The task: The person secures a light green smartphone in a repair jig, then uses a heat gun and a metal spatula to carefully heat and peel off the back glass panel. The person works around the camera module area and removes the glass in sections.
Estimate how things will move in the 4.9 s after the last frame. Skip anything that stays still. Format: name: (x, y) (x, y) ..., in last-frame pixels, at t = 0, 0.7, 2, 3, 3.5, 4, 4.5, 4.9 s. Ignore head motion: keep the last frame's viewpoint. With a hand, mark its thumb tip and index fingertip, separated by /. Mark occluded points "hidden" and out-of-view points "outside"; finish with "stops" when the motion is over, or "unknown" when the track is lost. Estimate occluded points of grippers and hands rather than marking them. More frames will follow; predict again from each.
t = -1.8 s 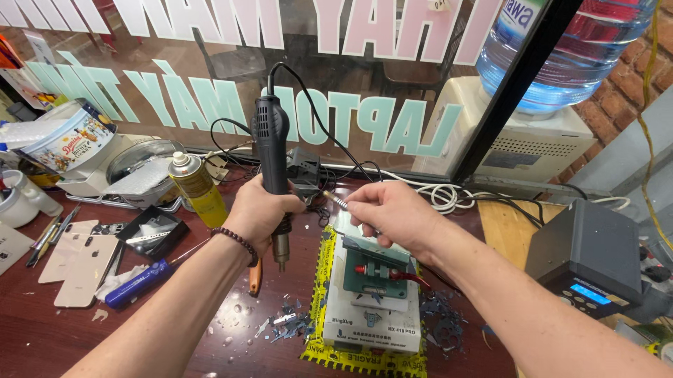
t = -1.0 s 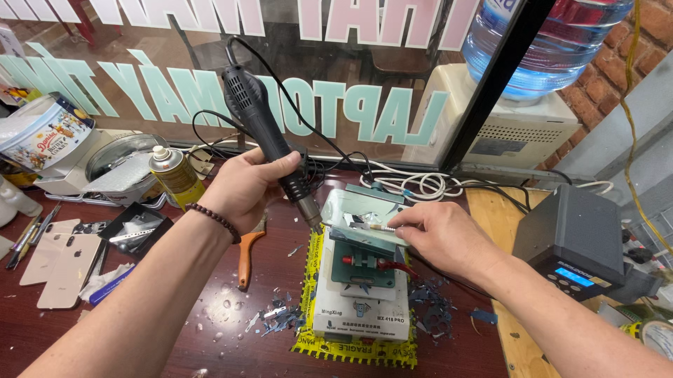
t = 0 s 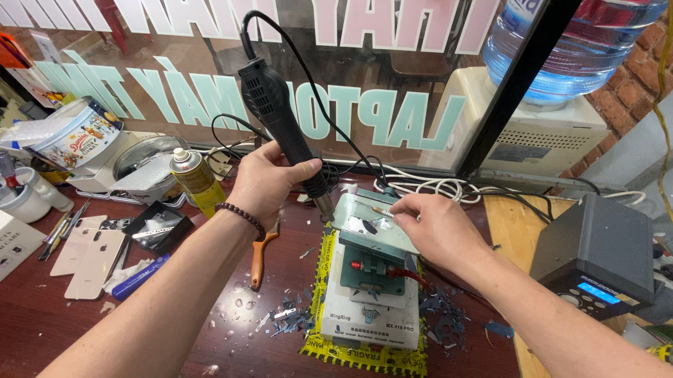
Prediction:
black heat gun: (286, 132) (283, 133) (278, 130) (283, 135) (274, 132) (279, 137) (272, 138) (272, 139)
thin metal spatula: (386, 213) (382, 226) (380, 218) (379, 233) (379, 231) (372, 227) stops
right hand: (396, 221)/(393, 215) (394, 229)/(388, 223) (388, 220)/(386, 216) (388, 237)/(388, 231) (390, 232)/(390, 226) (378, 228)/(378, 226) (382, 231)/(381, 227) (380, 229)/(376, 224)

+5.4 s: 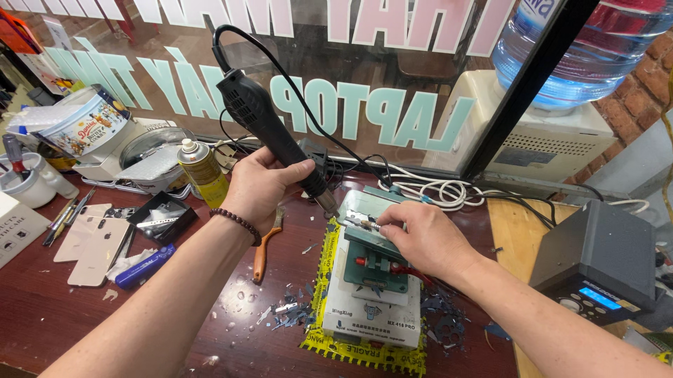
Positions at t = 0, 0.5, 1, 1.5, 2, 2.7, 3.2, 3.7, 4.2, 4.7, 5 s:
black heat gun: (276, 136) (283, 133) (275, 133) (277, 133) (278, 133) (278, 134) (294, 140) (301, 143) (298, 138) (304, 140) (295, 134)
thin metal spatula: (375, 227) (379, 226) (373, 226) (373, 226) (371, 226) (399, 229) (402, 236) (401, 234) (395, 231) (390, 232) (385, 231)
left hand: (308, 165)/(302, 159) (315, 163)/(309, 156) (305, 163)/(301, 158) (310, 162)/(305, 158) (309, 162)/(305, 157) (304, 161)/(302, 156) (323, 170)/(319, 163) (330, 173)/(326, 166) (328, 170)/(324, 162) (334, 174)/(330, 167) (325, 166)/(320, 159)
right hand: (385, 231)/(382, 226) (384, 223)/(382, 224) (384, 231)/(381, 225) (382, 228)/(381, 224) (376, 230)/(379, 228) (412, 235)/(404, 225) (415, 240)/(407, 231) (411, 238)/(402, 230) (407, 236)/(392, 228) (401, 233)/(388, 228) (398, 237)/(387, 229)

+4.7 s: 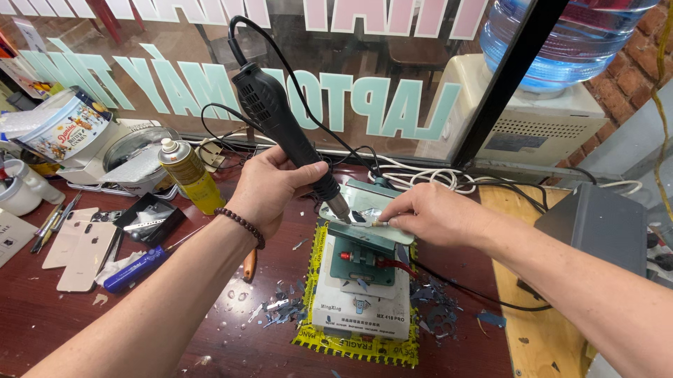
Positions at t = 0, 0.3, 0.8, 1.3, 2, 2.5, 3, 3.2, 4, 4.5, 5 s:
black heat gun: (288, 134) (279, 129) (282, 132) (285, 132) (272, 127) (221, 109) (285, 118) (287, 121) (293, 125) (290, 129) (276, 119)
left hand: (321, 168)/(316, 161) (311, 160)/(306, 153) (316, 165)/(310, 156) (318, 165)/(312, 157) (304, 160)/(300, 152) (260, 149)/(254, 140) (312, 150)/(309, 142) (316, 156)/(313, 147) (320, 161)/(317, 152) (316, 164)/(314, 152) (305, 154)/(301, 146)
right hand: (392, 225)/(379, 220) (389, 228)/(378, 221) (393, 228)/(376, 218) (383, 230)/(372, 223) (392, 224)/(390, 215) (411, 225)/(411, 219) (403, 227)/(403, 225) (403, 228)/(405, 225) (396, 231)/(389, 227) (389, 233)/(386, 228) (393, 223)/(385, 221)

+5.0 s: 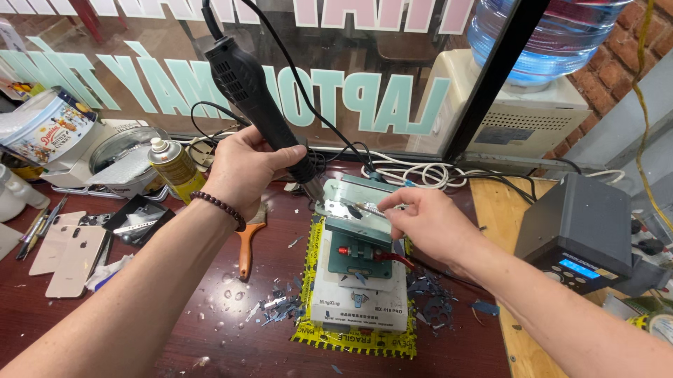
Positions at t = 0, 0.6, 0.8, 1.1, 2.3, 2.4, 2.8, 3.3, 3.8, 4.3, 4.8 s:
black heat gun: (267, 117) (264, 121) (262, 121) (265, 124) (266, 124) (266, 122) (263, 123) (282, 118) (318, 120) (289, 111) (297, 111)
thin metal spatula: (379, 213) (373, 219) (371, 220) (368, 221) (362, 221) (361, 217) (359, 219) (375, 220) (393, 232) (379, 232) (391, 228)
left hand: (298, 151)/(294, 143) (295, 154)/(291, 147) (296, 154)/(291, 146) (298, 157)/(293, 149) (296, 156)/(292, 148) (296, 156)/(292, 148) (296, 157)/(292, 149) (308, 154)/(305, 146) (338, 156)/(339, 149) (316, 145)/(313, 140) (322, 148)/(320, 141)
right hand: (387, 217)/(379, 216) (396, 223)/(385, 218) (391, 224)/(381, 220) (390, 224)/(378, 220) (380, 225)/(370, 220) (380, 224)/(371, 219) (375, 224)/(368, 221) (395, 228)/(386, 223) (411, 241)/(406, 240) (397, 248)/(394, 241) (405, 235)/(397, 233)

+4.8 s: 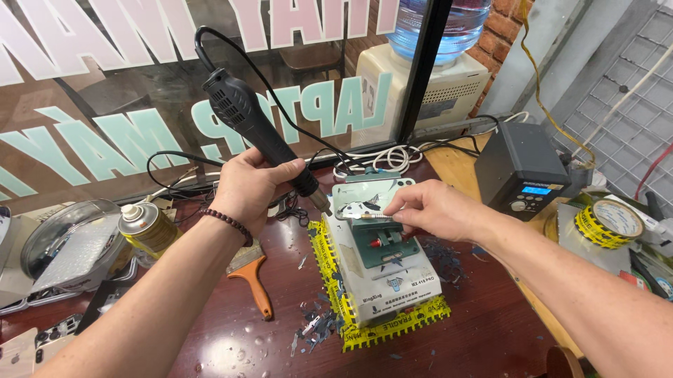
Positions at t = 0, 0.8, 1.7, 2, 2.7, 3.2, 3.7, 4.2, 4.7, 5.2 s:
black heat gun: (263, 135) (281, 135) (281, 135) (283, 135) (283, 133) (285, 131) (278, 139) (277, 142) (278, 137) (271, 144)
thin metal spatula: (380, 216) (388, 211) (384, 214) (381, 215) (361, 240) (359, 242) (470, 222) (452, 229) (399, 200) (377, 224)
left hand: (299, 163)/(293, 157) (313, 163)/(310, 158) (313, 163)/(310, 158) (316, 160)/(312, 154) (315, 159)/(311, 154) (318, 157)/(313, 152) (307, 167)/(302, 163) (307, 171)/(302, 168) (308, 166)/(304, 161) (303, 173)/(299, 167)
right hand: (395, 217)/(386, 218) (404, 209)/(396, 208) (397, 213)/(390, 210) (391, 214)/(386, 212) (363, 253)/(367, 249) (350, 242)/(356, 236) (447, 231)/(448, 234) (429, 242)/(451, 259) (408, 212)/(407, 200) (382, 235)/(377, 226)

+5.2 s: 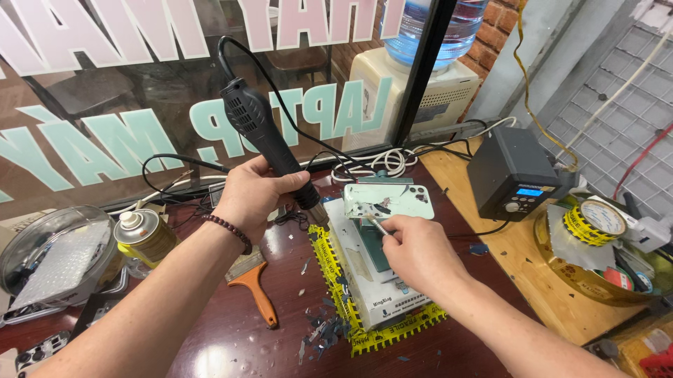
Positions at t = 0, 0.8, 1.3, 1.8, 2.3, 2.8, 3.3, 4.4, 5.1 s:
black heat gun: (272, 146) (285, 126) (292, 122) (281, 127) (286, 124) (288, 129) (289, 129) (285, 129) (303, 115)
thin metal spatula: (379, 227) (371, 230) (370, 232) (357, 245) (362, 233) (359, 237) (358, 238) (356, 234) (369, 223)
left hand: (305, 176)/(300, 170) (318, 154)/(314, 149) (324, 153)/(319, 148) (313, 154)/(308, 148) (319, 155)/(314, 151) (321, 158)/(315, 152) (318, 159)/(314, 153) (317, 159)/(314, 152) (336, 143)/(330, 139)
right hand: (385, 237)/(378, 229) (381, 242)/(375, 235) (379, 242)/(370, 239) (370, 252)/(363, 245) (376, 248)/(367, 234) (360, 250)/(359, 240) (357, 252)/(356, 238) (358, 247)/(357, 235) (375, 236)/(372, 230)

